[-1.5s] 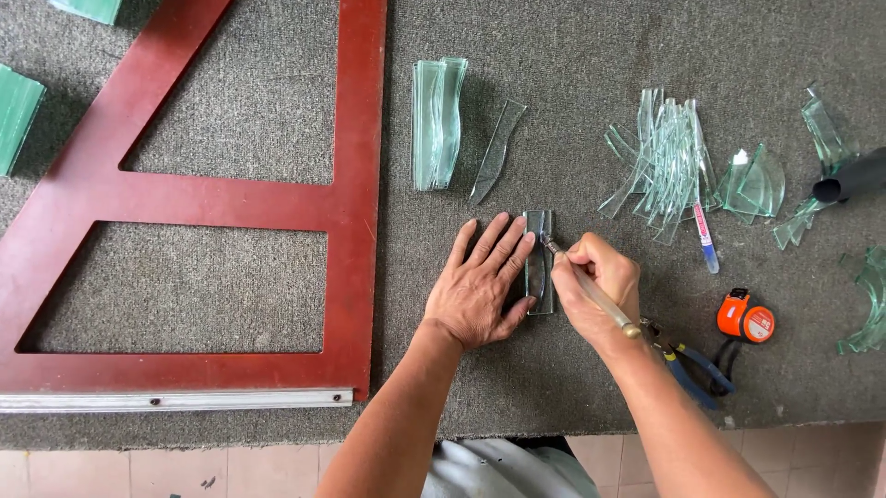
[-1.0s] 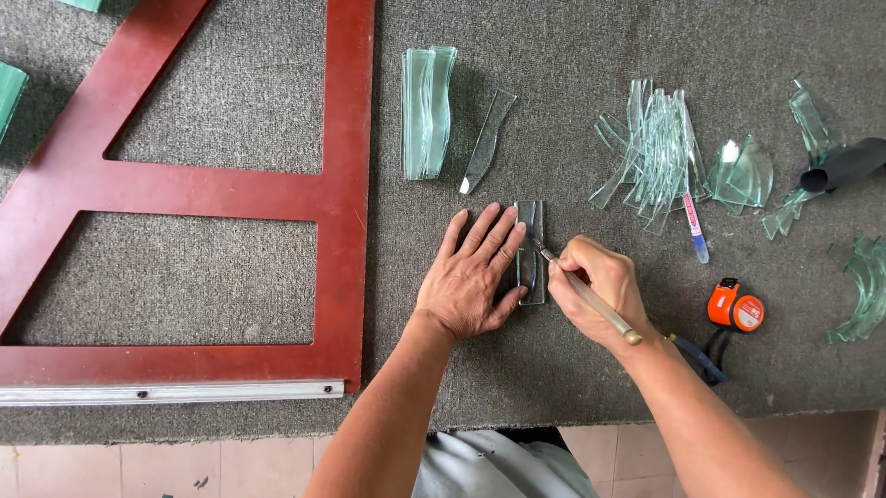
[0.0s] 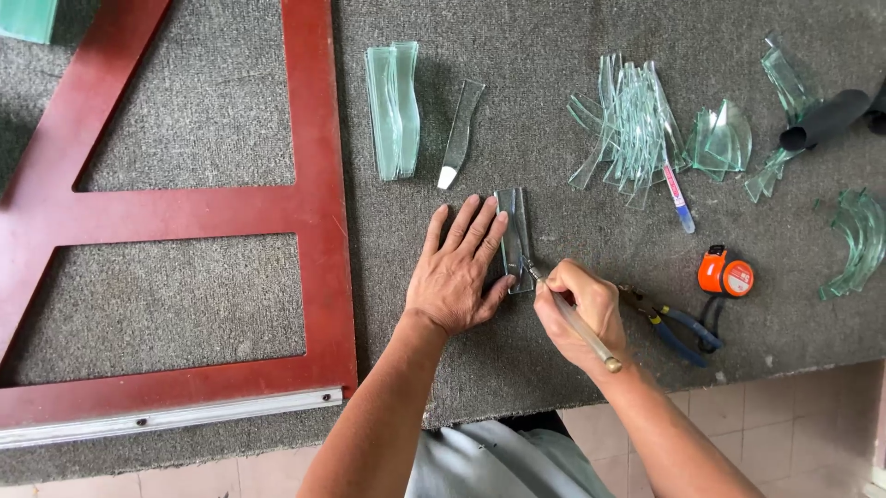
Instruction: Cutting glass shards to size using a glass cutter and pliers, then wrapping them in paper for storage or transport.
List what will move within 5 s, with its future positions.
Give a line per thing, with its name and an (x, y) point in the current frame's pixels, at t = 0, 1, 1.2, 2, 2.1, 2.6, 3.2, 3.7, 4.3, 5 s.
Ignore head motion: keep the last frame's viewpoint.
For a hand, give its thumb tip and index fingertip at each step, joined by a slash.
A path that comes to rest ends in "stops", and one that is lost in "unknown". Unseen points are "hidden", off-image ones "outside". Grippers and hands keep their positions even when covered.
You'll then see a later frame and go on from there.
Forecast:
glass cutter with brass end: (577, 322) (554, 335) (602, 334) (626, 260) (612, 258) (575, 258) (563, 250) (563, 199) stops
small rectangular glass piece: (515, 241) (520, 229) (526, 229) (581, 251) (580, 251) (597, 256) (581, 258) (524, 318) (500, 343) (523, 365)
wavy glass template with dark edge: (512, 241) (513, 215) stops
blue-handled pliers: (667, 322) (667, 322) (667, 322) (667, 322) (667, 322) (667, 322) (667, 322) (639, 275) (639, 369) (527, 451)
left hand: (510, 282)/(504, 212) (518, 270)/(505, 204) (528, 239)/(481, 226) (577, 270)/(571, 274) (583, 262)/(574, 270) (599, 267)/(587, 279) (587, 275)/(580, 283) (510, 332)/(511, 334) (488, 351)/(473, 348) (514, 372)/(509, 356)
right hand: (546, 283)/(557, 302) (542, 315)/(550, 323) (610, 329)/(596, 336) (717, 286)/(694, 284) (706, 272)/(685, 271) (670, 253)/(641, 259) (638, 244)/(608, 251) (636, 318)/(643, 291) (598, 407)/(613, 410) (519, 487)/(498, 464)

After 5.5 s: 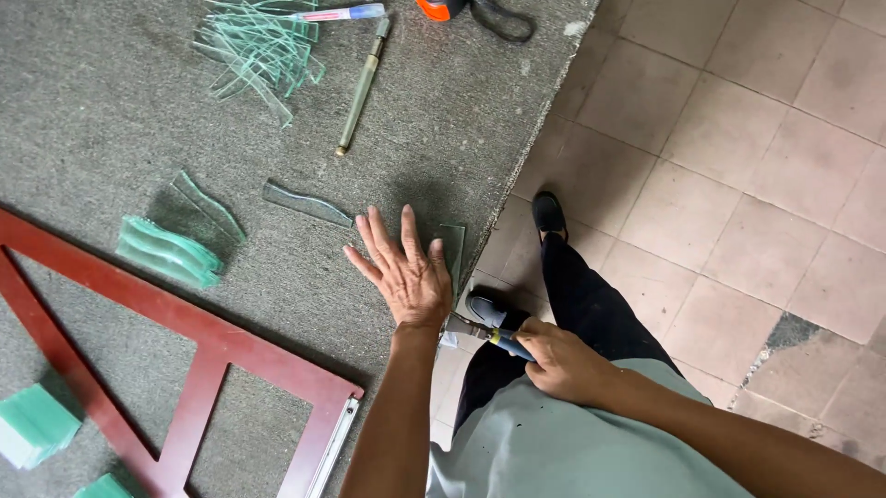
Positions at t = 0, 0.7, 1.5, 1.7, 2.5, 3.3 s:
blue-handled pliers: (498, 339) (512, 325) (510, 326) (505, 324) (496, 320) (522, 217)
left hand: (442, 240)/(408, 207) (439, 242)/(417, 207) (431, 244)/(413, 208) (427, 245)/(407, 210) (421, 251)/(404, 212) (420, 250)/(393, 243)
right hand: (535, 364)/(510, 341) (543, 357)/(520, 342) (545, 357)/(521, 343) (543, 360)/(524, 346) (540, 354)/(512, 336) (604, 213)/(577, 216)

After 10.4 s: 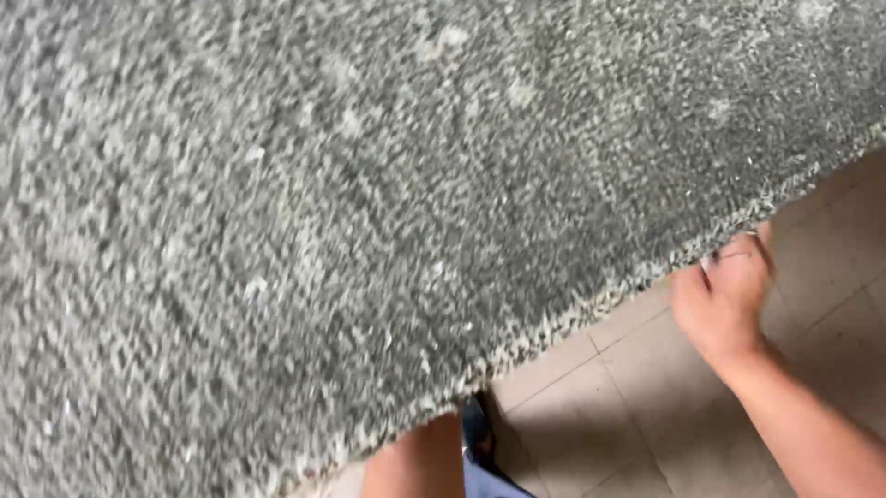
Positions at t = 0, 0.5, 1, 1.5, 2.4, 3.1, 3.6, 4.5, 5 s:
worn paper booklet: hidden (808, 158) outside hidden hidden hidden hidden hidden hidden
right hand: (692, 254)/(687, 265) outside (746, 244)/(684, 217) unknown

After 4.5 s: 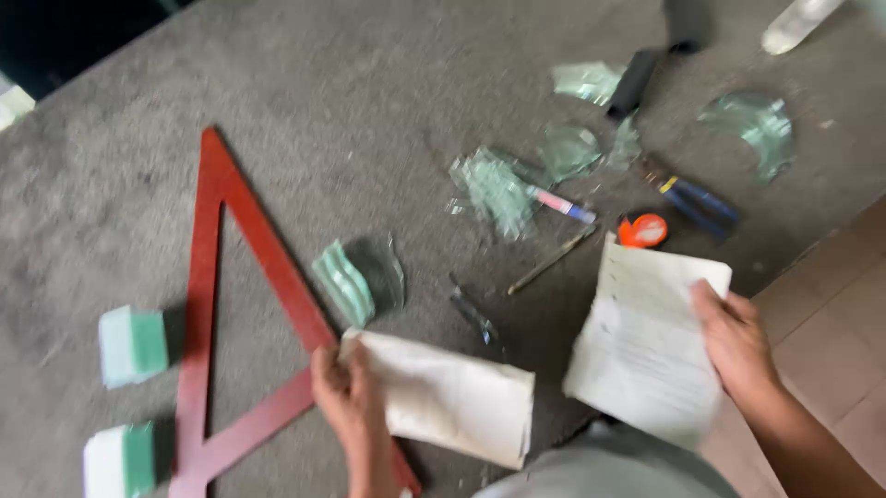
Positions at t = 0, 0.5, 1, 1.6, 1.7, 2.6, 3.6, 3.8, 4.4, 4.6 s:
small rectangular glass piece: (476, 317) (476, 317) (476, 317) (476, 317) (476, 317) (488, 319) (499, 329) (504, 332) (474, 401) (461, 403)
wavy glass template with dark edge: (472, 311) (472, 311) (472, 311) (472, 311) (472, 311) (479, 311) (495, 326) (500, 329) (470, 400) (457, 402)
orange tape measure: (642, 231) (642, 231) (622, 209) (589, 90) (546, 35) (508, 51) stops
worn paper booklet: (440, 397) (429, 141) (430, 55) (474, 67) stops
printed paper sheets: (648, 339) (676, 317) (601, 256) (540, 177) (495, 114) (676, 311) (469, 400) (476, 387) (460, 403) (454, 401)
left hand: (355, 345)/(355, 367) (365, 156)/(366, 168) (415, 102)/(389, 93) (444, 85)/(432, 62) (430, 95)/(413, 84) (504, 309)/(470, 327) (436, 422)/(420, 417) (470, 404)/(417, 401) (447, 455)/(422, 436) (447, 446)/(414, 428)
right hand: (700, 294)/(690, 294) (717, 284)/(708, 289) (631, 238)/(630, 239) (584, 134)/(575, 106) (528, 77)/(538, 56) (670, 274)/(666, 268) (490, 341)/(500, 323) (498, 343)/(499, 323) (490, 405)/(486, 392) (473, 407)/(471, 400)

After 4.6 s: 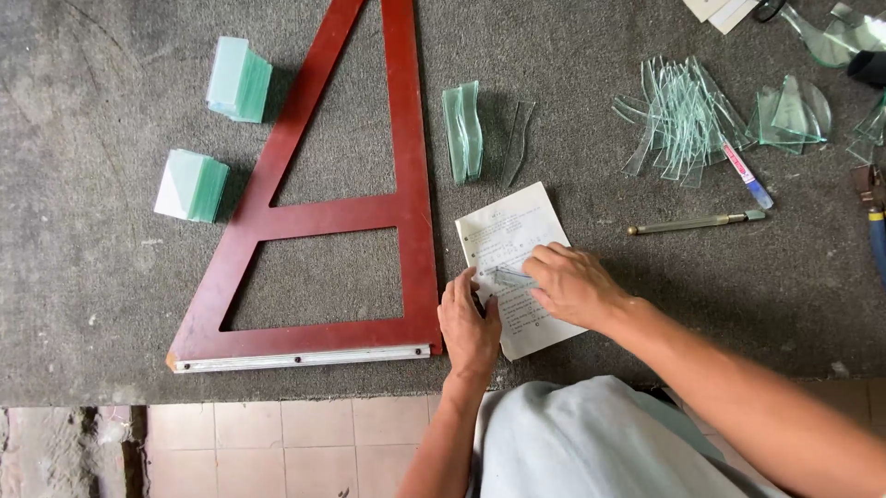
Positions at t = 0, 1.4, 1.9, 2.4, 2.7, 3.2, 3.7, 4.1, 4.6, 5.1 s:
small rectangular glass piece: (521, 279) (543, 287) stops
wavy glass template with dark edge: (518, 277) (541, 283) stops
single wavy glass strip: (518, 144) (518, 144) (515, 138) (506, 133) (473, 136) (478, 142) (477, 139) hidden hidden hidden
stack of wavy glass strips: (462, 133) (462, 133) (462, 133) (462, 133) (458, 128) (463, 136) (463, 134) (517, 132) (570, 182) (572, 179)
left hand: (494, 303)/(475, 272) (474, 135)/(447, 129) (483, 219)/(467, 210) (441, 221)/(437, 220) (448, 141)/(439, 143) (452, 141)/(444, 145) (454, 141)/(446, 145) (448, 122)/(428, 112) (544, 197)/(563, 152) (548, 190)/(552, 172)
right hand: (534, 286)/(534, 280) (640, 282)/(637, 262) (530, 147)/(542, 157) (503, 135)/(518, 148) (468, 132)/(483, 129) (477, 138)/(487, 137) (467, 144)/(487, 141) (509, 146)/(525, 137) (584, 194)/(591, 174) (595, 187)/(596, 172)

